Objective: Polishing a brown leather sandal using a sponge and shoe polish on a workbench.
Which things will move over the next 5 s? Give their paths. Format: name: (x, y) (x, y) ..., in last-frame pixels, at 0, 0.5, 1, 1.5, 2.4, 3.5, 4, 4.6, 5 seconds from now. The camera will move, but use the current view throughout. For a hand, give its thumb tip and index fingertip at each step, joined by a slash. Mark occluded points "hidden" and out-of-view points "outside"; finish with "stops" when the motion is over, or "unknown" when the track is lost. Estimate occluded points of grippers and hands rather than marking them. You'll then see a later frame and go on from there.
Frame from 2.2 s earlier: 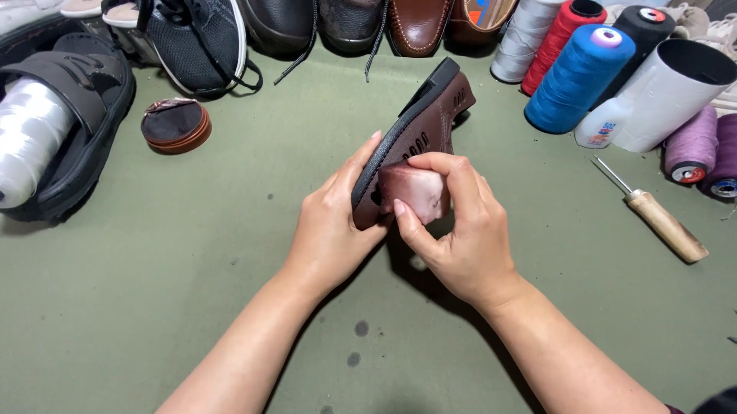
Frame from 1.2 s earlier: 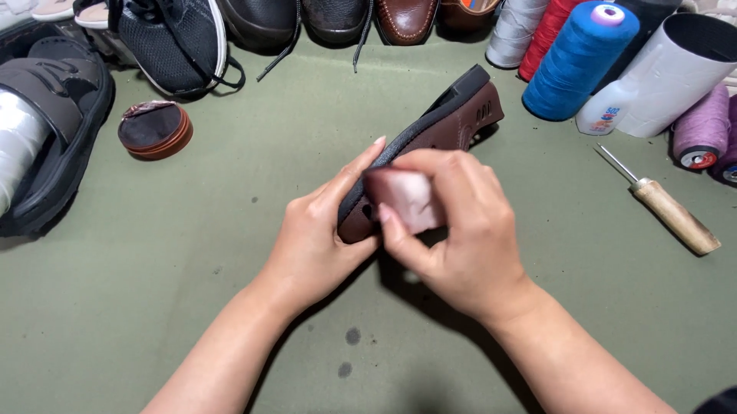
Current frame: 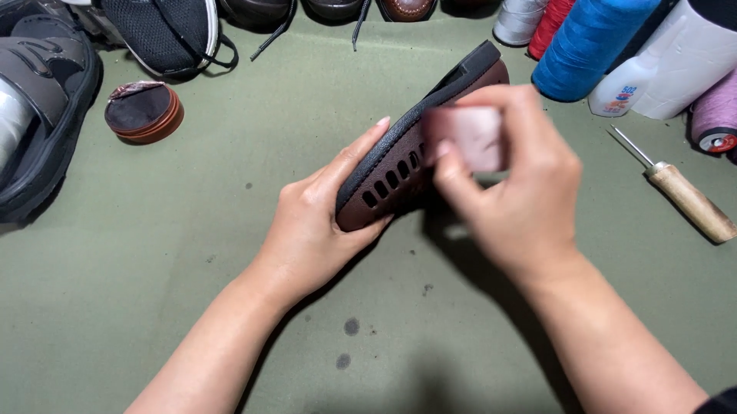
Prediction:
brown leather sandal: (415, 144) (423, 134) (413, 146) (418, 131) (409, 144) (419, 134) (420, 131) (396, 158) (389, 152)
polish-stained sponge: (465, 137) (392, 194) (478, 127) (398, 183) (458, 132) (399, 191) (406, 176) (507, 114) (422, 159)
left hand: (386, 216)/(384, 124) (366, 219)/(381, 126) (387, 218)/(383, 124) (371, 217)/(382, 125) (386, 222)/(381, 124) (374, 219)/(381, 126) (381, 219)/(383, 122) (347, 243)/(354, 129) (371, 219)/(365, 133)
right hand: (446, 154)/(460, 116) (377, 202)/(383, 164) (444, 143)/(496, 96) (365, 202)/(405, 155) (431, 147)/(472, 125) (384, 211)/(413, 165) (390, 198)/(418, 163) (483, 123)/(524, 112) (401, 176)/(432, 143)

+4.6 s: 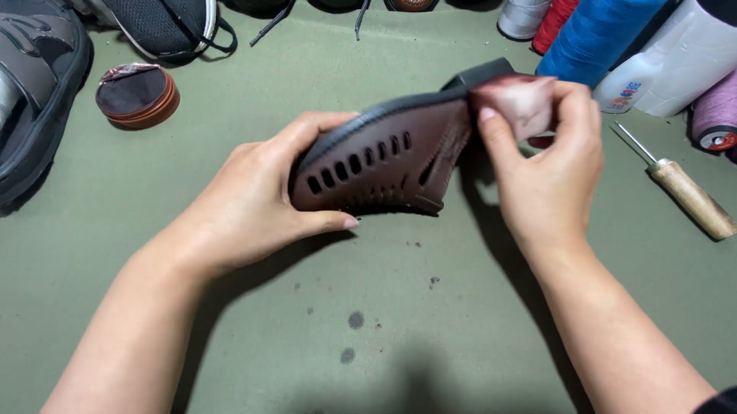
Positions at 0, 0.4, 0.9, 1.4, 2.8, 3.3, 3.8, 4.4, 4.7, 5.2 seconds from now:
brown leather sandal: (403, 147) (396, 141) (407, 143) (415, 147) (415, 147) (415, 135) (420, 147) (419, 145) (401, 145) (408, 142)
polish-stained sponge: (515, 106) (431, 149) (451, 126) (543, 108) (553, 103) (414, 151) (495, 114) (516, 110) (443, 135) (459, 133)
left hand: (350, 234)/(361, 117) (375, 210)/(371, 121) (381, 216)/(375, 123) (383, 216)/(375, 125) (383, 215)/(374, 125) (382, 209)/(374, 123) (384, 216)/(374, 124) (384, 215)/(374, 122) (381, 213)/(370, 118) (381, 220)/(372, 96)
right hand: (490, 115)/(531, 105) (409, 165)/(442, 132) (451, 134)/(450, 122) (517, 105)/(567, 101) (528, 99)/(585, 98) (402, 161)/(445, 141) (499, 102)/(512, 110) (484, 105)/(535, 100) (416, 146)/(472, 122) (437, 138)/(463, 99)

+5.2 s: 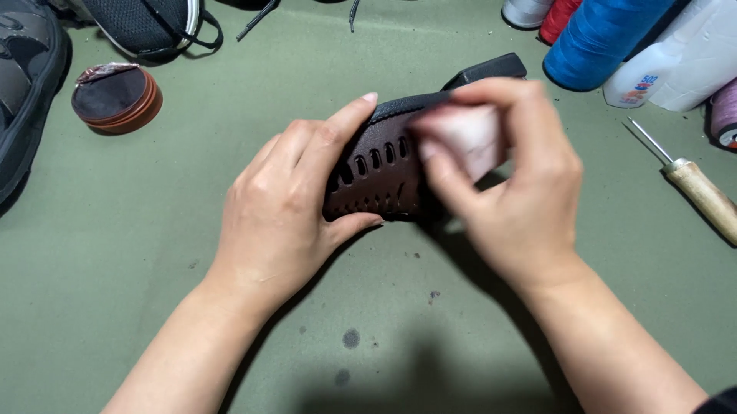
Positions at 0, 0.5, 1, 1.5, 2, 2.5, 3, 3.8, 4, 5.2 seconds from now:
brown leather sandal: (405, 147) (408, 157) (398, 157) (417, 162) (439, 183) (455, 237) (464, 228) (466, 233) (465, 212) (443, 172)
polish-stained sponge: (461, 138) (462, 143) (442, 162) (472, 152) (499, 165) (516, 241) (525, 228) (531, 235) (532, 204) (491, 187)
left hand: (378, 228)/(364, 100) (384, 220)/(372, 115) (380, 227)/(371, 109) (378, 227)/(373, 110) (400, 248)/(391, 126) (417, 300)/(371, 190) (421, 295)/(370, 190) (423, 295)/(373, 200) (425, 262)/(379, 180) (413, 227)/(378, 169)
right hand: (436, 144)/(464, 101) (435, 146)/(464, 107) (406, 160)/(444, 126) (445, 148)/(479, 120) (468, 159)/(507, 132) (490, 235)/(522, 209) (494, 223)/(529, 197) (501, 229)/(534, 204) (499, 199)/(534, 178) (450, 196)/(507, 162)

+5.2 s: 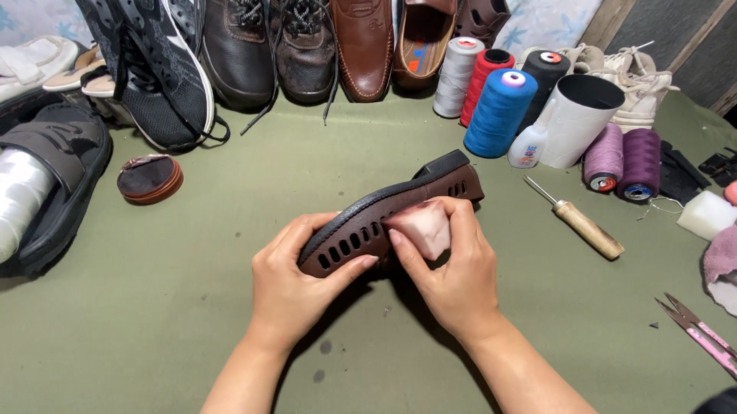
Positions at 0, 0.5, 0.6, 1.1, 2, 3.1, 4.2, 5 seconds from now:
brown leather sandal: (386, 219) (384, 216) (386, 223) (385, 237) (379, 235) (381, 239) (375, 241) (374, 220)
polish-stained sponge: (421, 228) (410, 235) (437, 218) (483, 204) (446, 215) (493, 201) (442, 211) (408, 238)
left hand: (368, 259)/(341, 219) (369, 258)/(341, 227) (367, 256)/(341, 222) (344, 255)/(329, 222) (341, 251)/(328, 223) (343, 251)/(331, 224) (342, 279)/(323, 206) (327, 244)/(311, 223)
right hand: (394, 236)/(431, 210) (389, 241)/(415, 220) (414, 222)/(440, 212) (466, 199)/(494, 206) (420, 221)/(455, 205) (483, 192)/(500, 205) (425, 223)/(450, 186) (406, 249)/(405, 211)

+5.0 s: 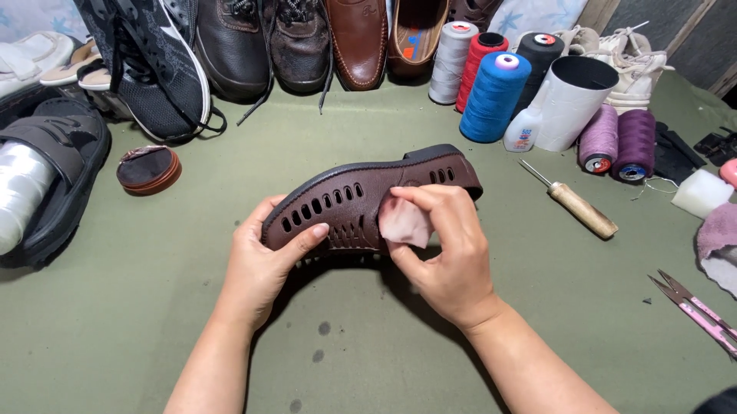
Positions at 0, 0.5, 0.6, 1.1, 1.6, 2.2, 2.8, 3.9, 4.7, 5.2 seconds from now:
polish-stained sponge: (404, 220) (403, 220) (385, 234) (446, 186) (409, 215) (499, 180) (438, 196) (407, 220) (415, 220) (479, 185)
left hand: (325, 228)/(309, 208) (327, 233)/(312, 210) (327, 232)/(312, 210) (336, 233)/(318, 204) (336, 231)/(317, 204) (337, 236)/(318, 211) (336, 233)/(317, 210) (335, 235)/(316, 209) (337, 241)/(319, 212) (336, 243)/(318, 215)
right hand: (402, 231)/(401, 193) (387, 229)/(405, 197) (371, 242)/(389, 208) (420, 193)/(455, 170) (386, 226)/(412, 198) (475, 179)/(518, 171) (409, 205)/(443, 185) (396, 219)/(406, 201) (384, 237)/(424, 203) (451, 185)/(501, 178)

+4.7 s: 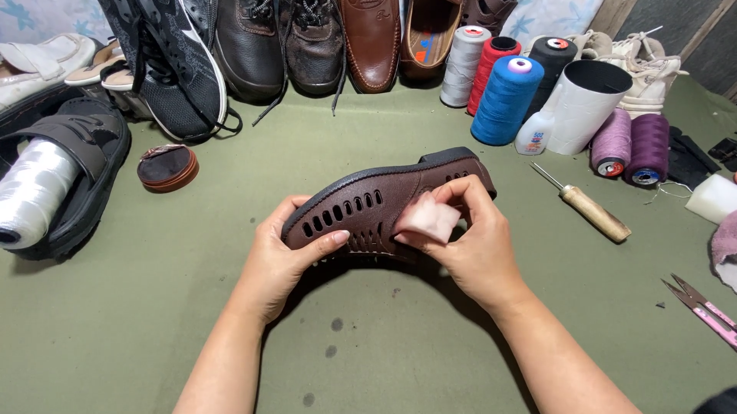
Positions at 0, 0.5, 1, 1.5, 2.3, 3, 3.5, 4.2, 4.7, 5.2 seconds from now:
polish-stained sponge: (427, 219) (491, 186) (483, 191) (434, 219) (477, 186) (513, 169) (485, 174) (470, 190) (432, 198) (460, 198)
left hand: (350, 238)/(332, 210) (349, 241)/(331, 212) (350, 240)/(332, 212) (348, 241)/(330, 212) (349, 244)/(331, 214) (309, 202)/(307, 184) (341, 242)/(308, 179) (334, 240)/(312, 184) (348, 258)/(326, 191) (348, 264)/(328, 194)
right hand: (396, 235)/(436, 202) (462, 185)/(513, 179) (457, 189)/(505, 180) (410, 231)/(438, 205) (457, 189)/(496, 175) (526, 168)/(533, 178) (480, 179)/(510, 181) (448, 192)/(481, 186) (415, 209)/(438, 184) (437, 198)/(459, 183)

